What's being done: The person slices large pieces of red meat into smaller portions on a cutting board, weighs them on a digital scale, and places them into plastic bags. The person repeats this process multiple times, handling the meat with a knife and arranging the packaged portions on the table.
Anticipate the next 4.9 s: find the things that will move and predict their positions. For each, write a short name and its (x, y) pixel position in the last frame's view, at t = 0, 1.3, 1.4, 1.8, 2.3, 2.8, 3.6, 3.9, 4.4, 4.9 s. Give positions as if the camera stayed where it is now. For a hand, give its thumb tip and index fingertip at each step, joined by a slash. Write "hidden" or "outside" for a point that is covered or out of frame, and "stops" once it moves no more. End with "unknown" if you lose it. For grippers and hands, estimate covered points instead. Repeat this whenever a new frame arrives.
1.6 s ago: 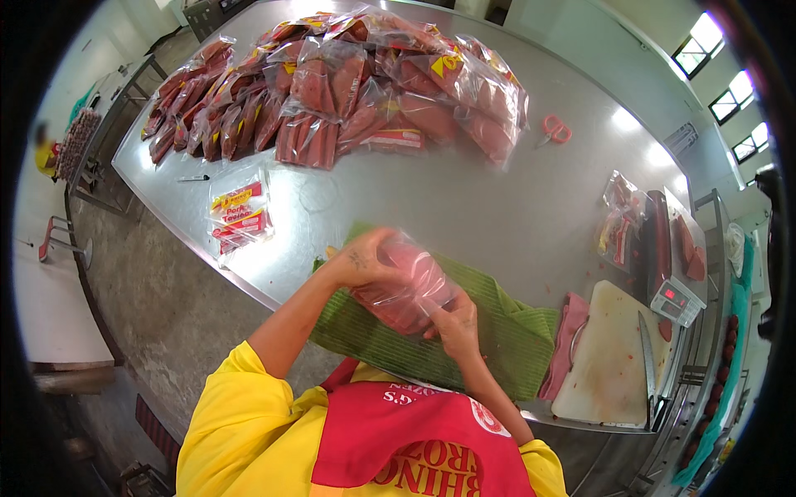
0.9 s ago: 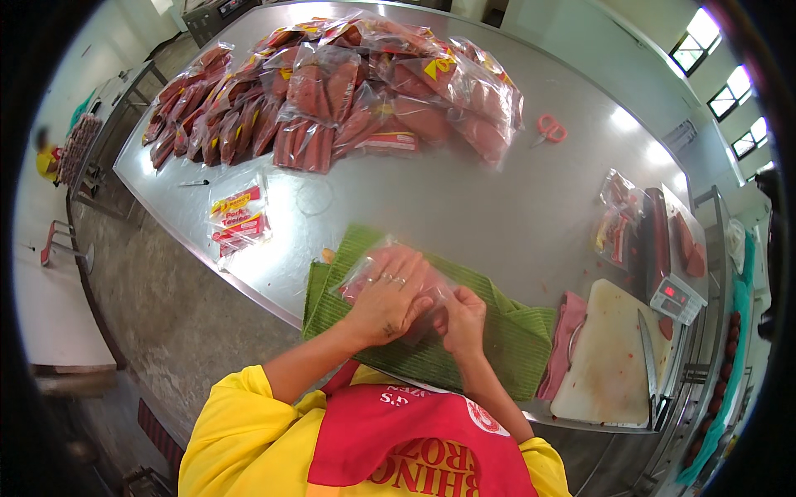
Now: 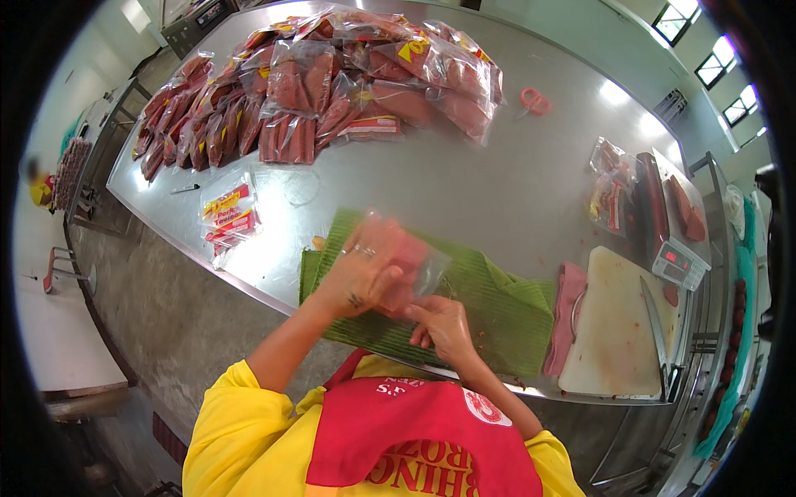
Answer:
clear printed bag of sliced meat: (393, 263) (387, 266) (387, 265) (380, 260) (374, 249) (401, 223) (404, 41) (429, 42) hidden hidden
left hand: (400, 276)/(400, 232) (379, 331)/(369, 329) (379, 331)/(369, 329) (369, 332)/(356, 325) (377, 293)/(386, 257) (348, 193)/(359, 201) (383, 29)/(390, 27) (427, 20)/(432, 10) (584, 281)/(597, 255) (585, 375)/(596, 363)
right hand: (413, 305)/(411, 308) (389, 315)/(379, 309) (386, 314)/(377, 307) (399, 302)/(404, 298) (424, 277)/(409, 251) (443, 186)/(447, 193) (490, 208)/(500, 199) (519, 361)/(548, 342) (636, 366)/(646, 353) (656, 281)/(653, 281)

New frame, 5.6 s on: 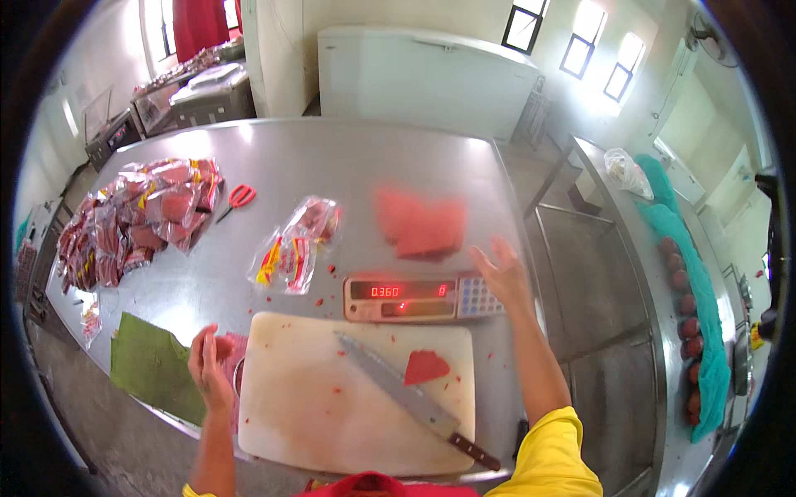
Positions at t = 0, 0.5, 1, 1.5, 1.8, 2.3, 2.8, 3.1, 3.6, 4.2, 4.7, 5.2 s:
clear plastic bag with red and yellow label: (90, 319) (90, 319) (90, 319) (90, 319) (90, 319) (93, 325) (97, 358) (133, 364) (138, 362) (133, 364) stops
red meat slice: (429, 236) (414, 240) (340, 270) (255, 307) (210, 304) (186, 322) (154, 318) (154, 318) (171, 321) (150, 352) (138, 368) (132, 368)
red meat slice: (438, 224) (425, 226) (348, 252) (247, 287) (201, 292) (181, 300) (182, 307) stops
red meat slice: (440, 214) (426, 219) (347, 243) (241, 278) (195, 287) (173, 290) stops
red meat slice: (405, 221) (396, 230) (320, 278) (221, 318) (181, 307) (149, 317) stops
red meat slice: (393, 207) (388, 221) (309, 270) (213, 303) (174, 299) (138, 309) stops
left hand: (209, 336)/(217, 326) (411, 198)/(396, 203) (286, 267)/(299, 237) (197, 293)/(223, 275) (168, 285)/(188, 290) (102, 324)/(101, 326) (106, 349)/(117, 364) (111, 319)/(123, 326) (173, 396)/(168, 367) (162, 388)/(163, 368) (156, 393)/(164, 376) (149, 392)/(155, 374)
right hand: (471, 251)/(494, 236) (413, 251)/(445, 189) (359, 281)/(352, 221) (255, 317)/(243, 265) (197, 313)/(204, 279) (181, 319)/(191, 292) (111, 363)/(117, 319) (158, 363)/(163, 365) (184, 316)/(180, 301) (171, 353)/(180, 340) (164, 390)/(167, 371) (161, 395)/(157, 383)

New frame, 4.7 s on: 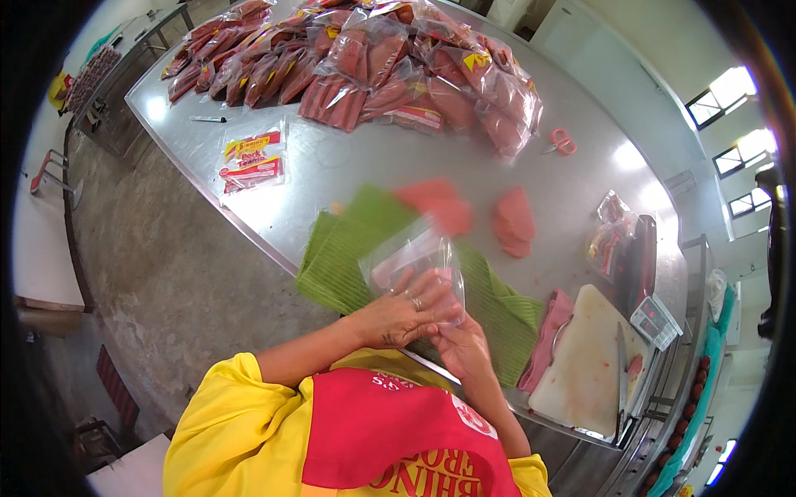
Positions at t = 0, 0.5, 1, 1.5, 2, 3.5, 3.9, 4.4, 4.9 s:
clear plastic bag with red and yellow label: (412, 270) (390, 269) (393, 274) (388, 275) (394, 275) (398, 274) (401, 272) (397, 276) (404, 273)
red meat slice: (417, 288) (373, 275) (364, 281) (358, 285) (365, 287) (367, 285) hidden hidden hidden
red meat slice: (515, 232) (515, 232) (507, 227) (531, 256) (421, 301) hidden hidden hidden hidden
red meat slice: (514, 212) (514, 212) (514, 212) (514, 212) (514, 212) (481, 321) (429, 291) (396, 267) hidden
left hand: (435, 331)/(457, 309) (418, 325)/(440, 302) (427, 342)/(422, 277) (421, 315)/(424, 285) (433, 317)/(444, 284) (442, 305)/(446, 275) (447, 307)/(455, 276) (445, 307)/(452, 279) (439, 318)/(426, 244)
right hand: (439, 324)/(440, 294) (404, 320)/(396, 300) (494, 220)/(499, 222) (532, 262)/(529, 259) (433, 297)/(430, 285) (499, 337)/(493, 322) (436, 288)/(431, 266) (429, 308)/(422, 287) (447, 238)/(458, 222)

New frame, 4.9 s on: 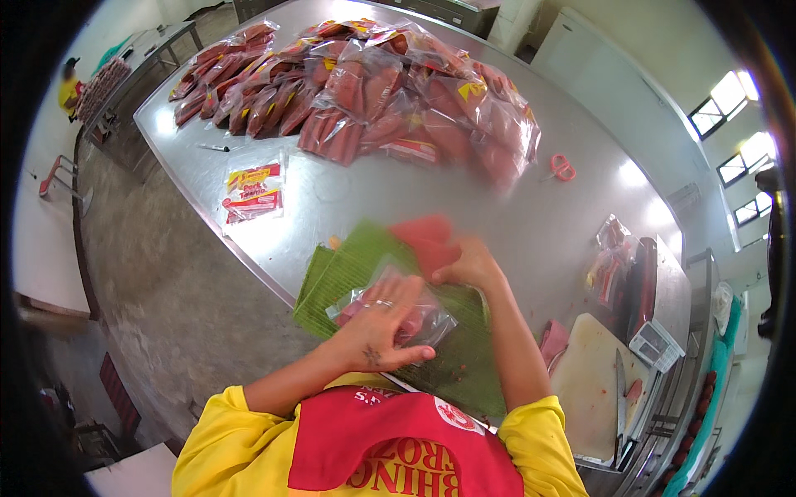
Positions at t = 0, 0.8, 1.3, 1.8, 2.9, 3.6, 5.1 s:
clear plastic bag with red and yellow label: (391, 311) (384, 310) (381, 308) (391, 312) (395, 314) (407, 317) (403, 306)
red meat slice: (435, 256) (447, 356) (418, 325) (409, 315) hidden hidden hidden
red meat slice: (420, 231) (420, 231) (420, 231) (420, 231) (420, 231) (493, 316) (405, 311)
left hand: (427, 352)/(416, 280) (425, 323)/(428, 296) (430, 325)/(432, 293) (433, 341)/(437, 303) (356, 273)/(355, 245) (401, 330)/(404, 297) (388, 325)/(396, 328)
right hand: (440, 270)/(452, 254) (461, 375)/(467, 365) (435, 323)/(432, 309) (440, 333)/(437, 315) (465, 282)/(461, 265) (495, 326)/(501, 314) (420, 367)/(412, 350)

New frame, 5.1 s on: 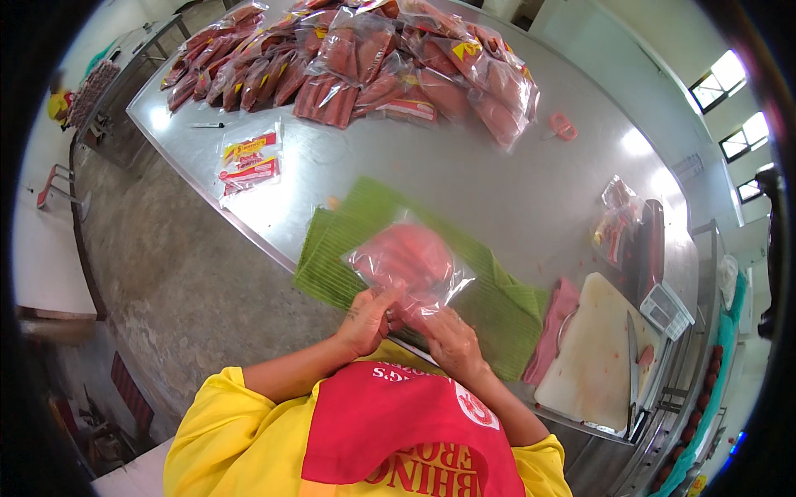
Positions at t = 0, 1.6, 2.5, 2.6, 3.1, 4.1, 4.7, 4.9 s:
clear plastic bag with red and yellow label: (409, 265) (396, 261) (405, 273) (407, 273) (402, 263) (396, 259) (404, 279) (426, 247)
left hand: (395, 285)/(403, 289) (387, 306)/(399, 313) (389, 245)/(387, 228) (391, 245)/(388, 224) (420, 278)/(428, 244) (390, 318)/(399, 273) (391, 231)/(397, 249) (431, 212)/(427, 219)
right hand: (428, 330)/(419, 311) (396, 305)/(392, 300) (423, 292)/(422, 285) (424, 291)/(422, 284) (409, 296)/(408, 297) (447, 293)/(449, 264) (434, 235)/(426, 240) (477, 209)/(469, 210)

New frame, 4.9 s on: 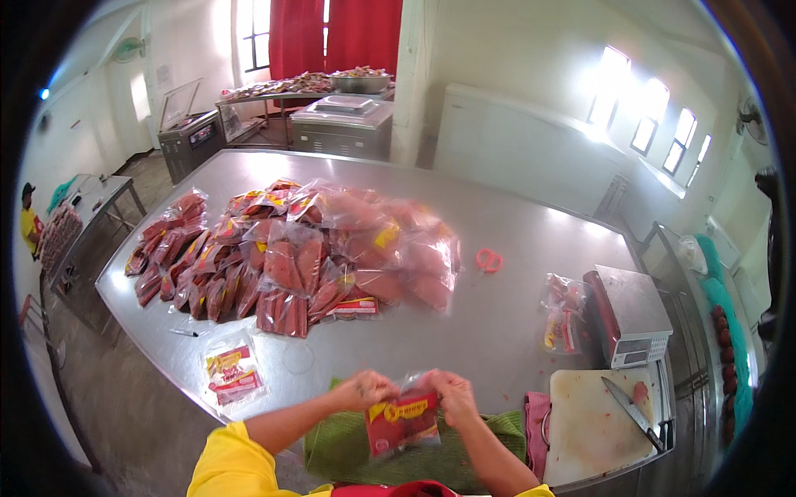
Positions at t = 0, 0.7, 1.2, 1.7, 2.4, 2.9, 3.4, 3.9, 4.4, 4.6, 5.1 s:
clear plastic bag with red and yellow label: (402, 419) (349, 216) hidden hidden hidden hidden hidden hidden hidden hidden hidden
left hand: (397, 390)/(396, 395) (355, 202)/(357, 206) (413, 287)/(416, 285) (607, 351)/(603, 341) (731, 407)/(732, 400) (726, 420)/(725, 419) (737, 408)/(741, 394) (725, 422)/(723, 416) (731, 419)/(724, 420) unknown
right hand: (434, 375)/(427, 376) outside outside outside outside unknown

